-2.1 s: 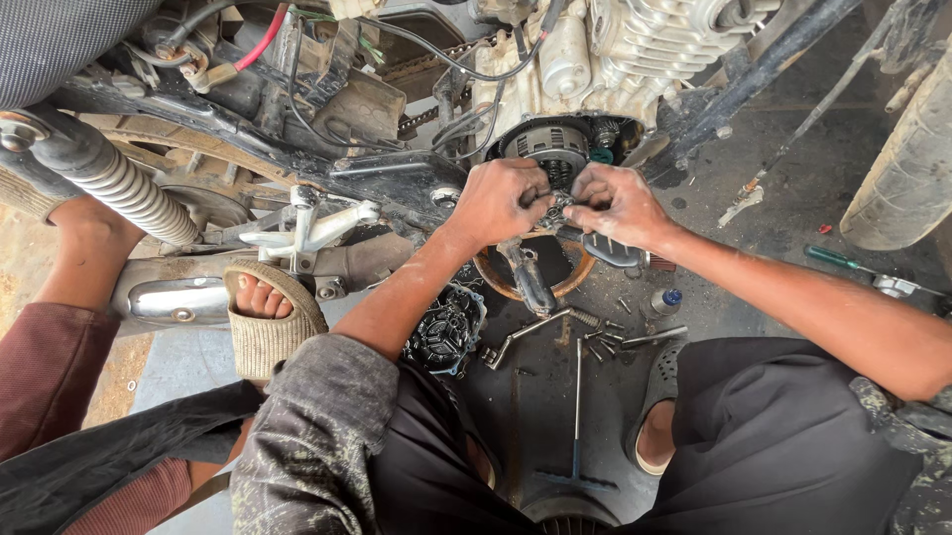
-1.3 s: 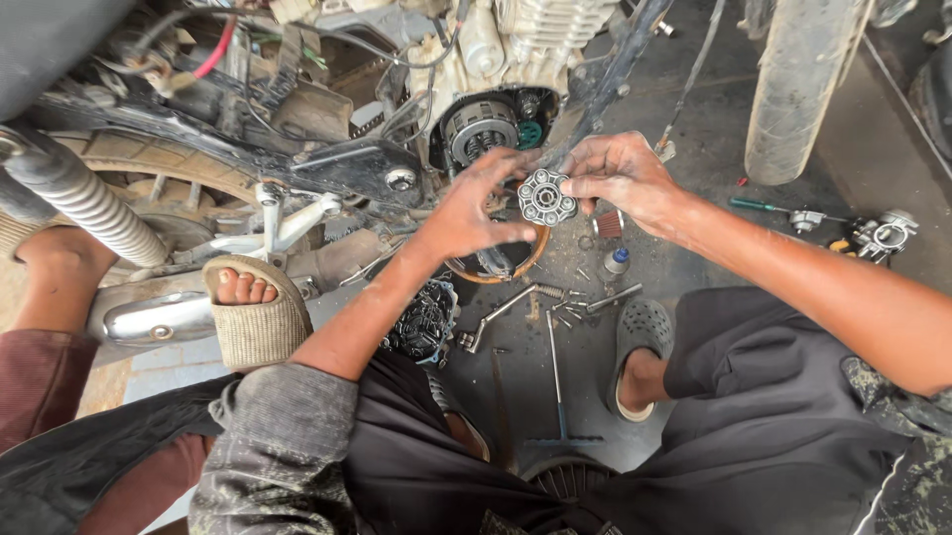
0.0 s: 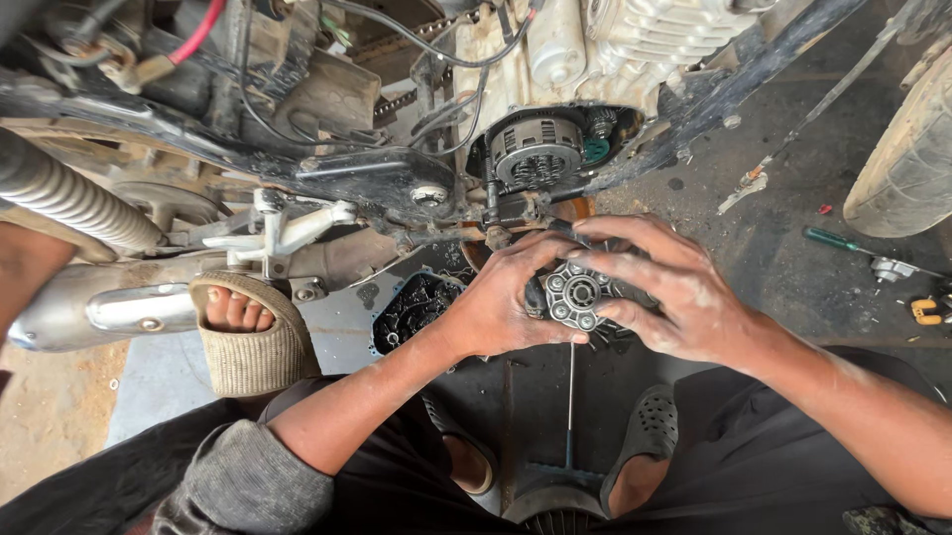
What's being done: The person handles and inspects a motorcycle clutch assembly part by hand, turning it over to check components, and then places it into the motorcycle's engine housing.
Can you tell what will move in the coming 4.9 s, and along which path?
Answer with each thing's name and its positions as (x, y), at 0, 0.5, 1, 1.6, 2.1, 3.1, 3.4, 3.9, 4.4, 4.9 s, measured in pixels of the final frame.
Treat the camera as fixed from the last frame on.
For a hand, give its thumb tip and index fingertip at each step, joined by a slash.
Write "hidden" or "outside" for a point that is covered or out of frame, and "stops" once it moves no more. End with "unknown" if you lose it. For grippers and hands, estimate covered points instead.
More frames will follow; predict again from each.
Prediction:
round silver clutch lifter plate: (582, 293) (590, 293) (589, 286) (584, 268) (574, 265) (572, 257) (577, 263) (587, 276) (593, 281) (595, 280)
left hand: (582, 346)/(585, 257) (595, 344)/(600, 240) (593, 339)/(599, 246) (589, 322)/(596, 234) (586, 317)/(587, 206) (582, 308)/(582, 209) (586, 315)/(587, 208) (589, 331)/(593, 203) (596, 338)/(606, 208) (598, 340)/(611, 219)
right hand: (599, 313)/(584, 258) (605, 341)/(573, 279) (633, 304)/(615, 264) (614, 280)/(621, 259) (613, 292)/(617, 267) (618, 278)/(593, 232) (570, 322)/(553, 244) (559, 330)/(544, 247) (557, 325)/(548, 248) (564, 326)/(561, 262)

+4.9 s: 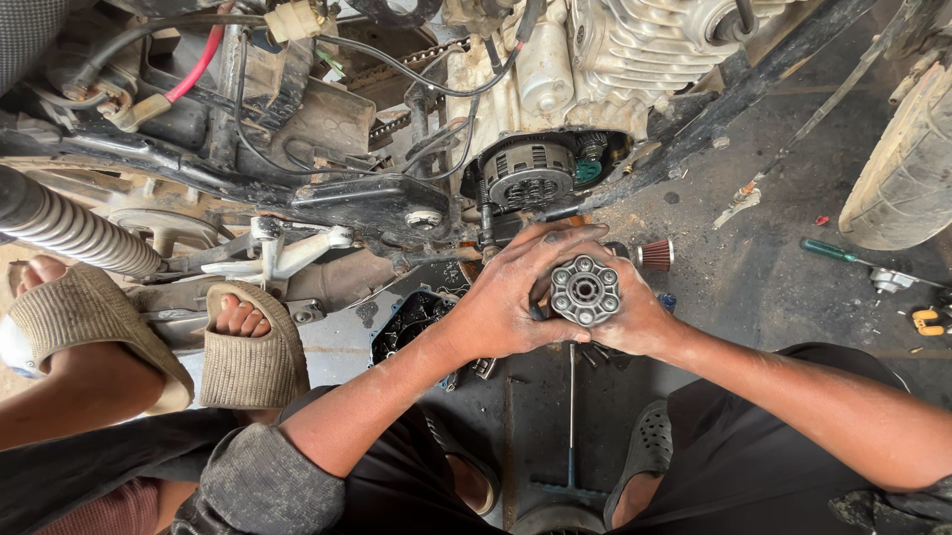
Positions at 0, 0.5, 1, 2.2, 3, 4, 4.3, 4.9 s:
round silver clutch lifter plate: (585, 290) (589, 302) (594, 299) (612, 304) (603, 237) (600, 229) (587, 231) (578, 240)
left hand: (589, 349)/(595, 229) (587, 364)/(601, 263) (584, 331)/(581, 297) (562, 329)/(607, 308) (565, 311)/(584, 239) (598, 288)/(563, 178) (603, 296)/(566, 187) (609, 304)/(585, 182)
right hand: (558, 336)/(551, 273) (569, 336)/(559, 303) (577, 318)/(566, 266) (610, 344)/(593, 283) (608, 259)/(589, 207) (569, 254)/(565, 217) (545, 254)/(563, 220) (554, 278)/(555, 232)

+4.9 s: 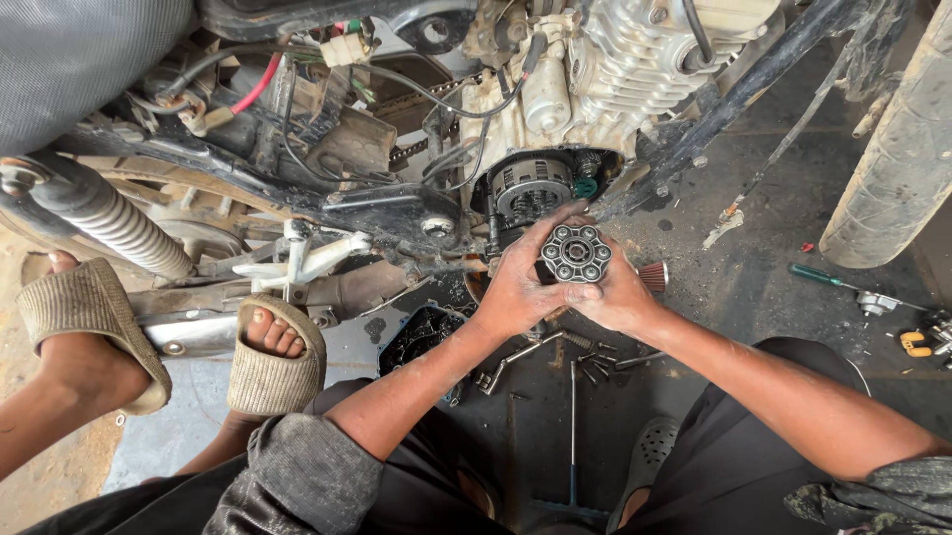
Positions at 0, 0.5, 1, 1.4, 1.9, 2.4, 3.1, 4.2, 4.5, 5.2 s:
round silver clutch lifter plate: (576, 253) (563, 254) (551, 247) (527, 246) (542, 251) (540, 262) (540, 265) (541, 270) (541, 270) (541, 256)
left hand: (604, 302)/(582, 200) (601, 289)/(576, 206) (578, 271)/(561, 214) (558, 259)/(550, 224) (542, 266)/(533, 223) (522, 269)/(535, 229) (518, 266)/(530, 239) (559, 286)/(538, 268) (552, 283)/(538, 262) (546, 267)/(541, 230)
right hand: (555, 292)/(555, 250) (561, 306)/(563, 232) (564, 307)/(558, 237) (579, 264)/(570, 227) (582, 295)/(580, 274) (561, 345)/(598, 338) (641, 238)/(639, 277) (572, 278)/(559, 269) (555, 269)/(562, 267) (569, 275)/(550, 264)

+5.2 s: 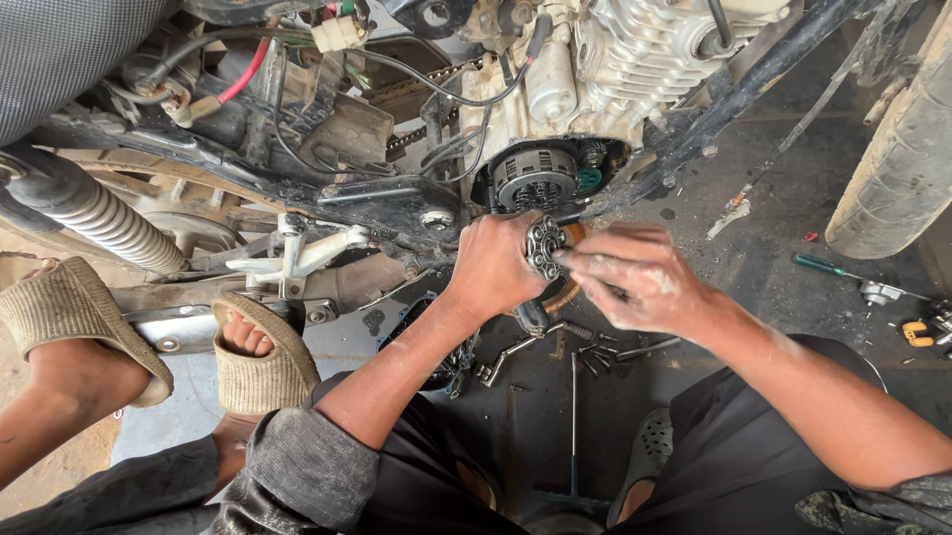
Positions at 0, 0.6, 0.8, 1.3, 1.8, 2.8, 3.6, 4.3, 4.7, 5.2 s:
round silver clutch lifter plate: (544, 248) (542, 242) (543, 254) (537, 247) (546, 247) hidden (537, 289) (537, 281) (538, 279) (552, 267)
left hand: (550, 259)/(545, 220) (548, 257)/(544, 225) (551, 264)/(542, 216) (540, 253)/(538, 223) (527, 262)/(534, 226) (514, 279)/(506, 274) (522, 315)/(560, 256) (527, 300)/(575, 238) (534, 305)/(572, 230) (543, 302)/(574, 223)
right hand: (574, 268)/(554, 258) (587, 245)/(564, 242) (575, 255)/(549, 248) (577, 272)/(561, 262) (577, 242)/(566, 220) (561, 271)/(510, 254) (611, 276)/(537, 254) (601, 264)/(543, 239) (598, 258)/(538, 237) (603, 262)/(551, 239)

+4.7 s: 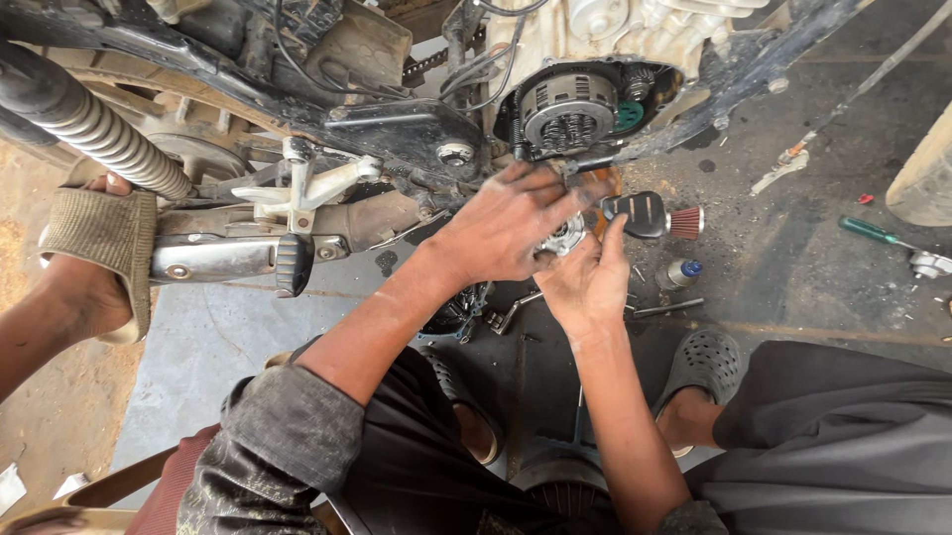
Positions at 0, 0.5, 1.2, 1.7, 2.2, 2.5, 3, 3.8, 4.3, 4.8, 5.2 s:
round silver clutch lifter plate: (559, 230) (576, 219) (568, 223) (566, 225) (566, 224) (566, 227) (558, 230) (554, 235) (555, 241) (554, 271) (555, 275)
left hand: (553, 259)/(603, 176) (563, 256)/(607, 169) (568, 252)/(615, 164) (541, 226)/(549, 212) (541, 229)/(559, 200) (557, 215)/(555, 197) (547, 219)/(554, 199) (543, 219)/(560, 200) (568, 235)/(566, 205) (566, 256)/(575, 236) (570, 255)/(571, 240)
right hand: (629, 210)/(563, 183) (635, 215)/(578, 186) (614, 219)/(580, 190) (612, 216)/(575, 193) (615, 216)/(573, 194) (614, 216)/(573, 193) (619, 216)/(561, 194) (620, 213)/(553, 185) (618, 216)/(553, 192) (619, 240)/(562, 219) (609, 253)/(567, 229)

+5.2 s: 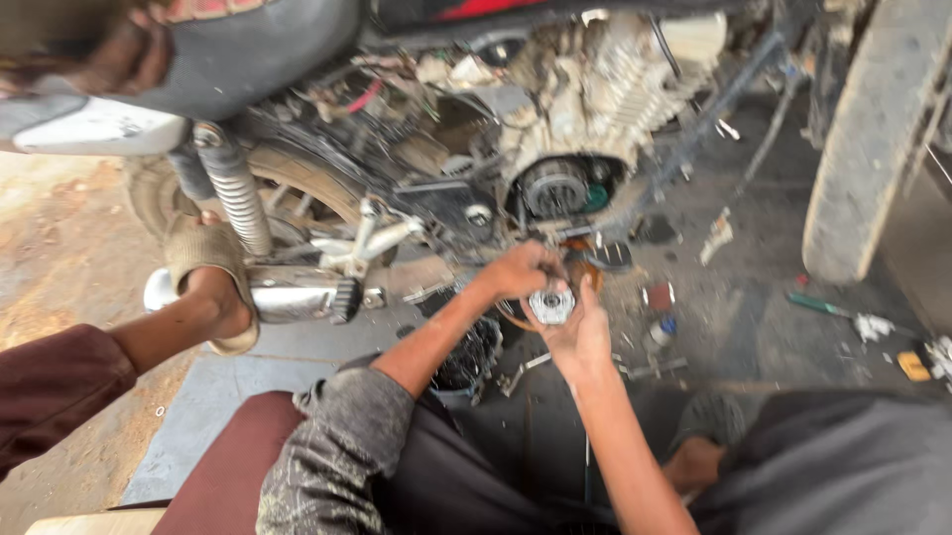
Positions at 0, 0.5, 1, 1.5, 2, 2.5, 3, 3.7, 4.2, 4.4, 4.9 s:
round silver clutch lifter plate: (552, 302) (555, 311) (562, 292) (556, 290) (563, 254) (562, 227) (563, 226) (560, 229) (557, 239) (566, 249) (577, 250)
left hand: (562, 289)/(563, 281) (560, 298)/(568, 286) (570, 276)/(575, 266) (567, 271)/(571, 271) (556, 221)/(557, 217) (549, 233)/(554, 198) (553, 226)/(552, 196) (566, 252)/(551, 206) (554, 274)/(556, 207) (560, 277)/(568, 224) (574, 276)/(577, 234)
right hand: (589, 277)/(559, 265) (602, 291)/(561, 280) (599, 264)/(562, 257) (593, 258)/(554, 255) (583, 237)/(561, 220) (578, 210)/(562, 194) (580, 213)/(564, 199) (571, 223)/(563, 198) (571, 232)/(562, 211) (607, 236)/(573, 222) (633, 240)/(581, 227)

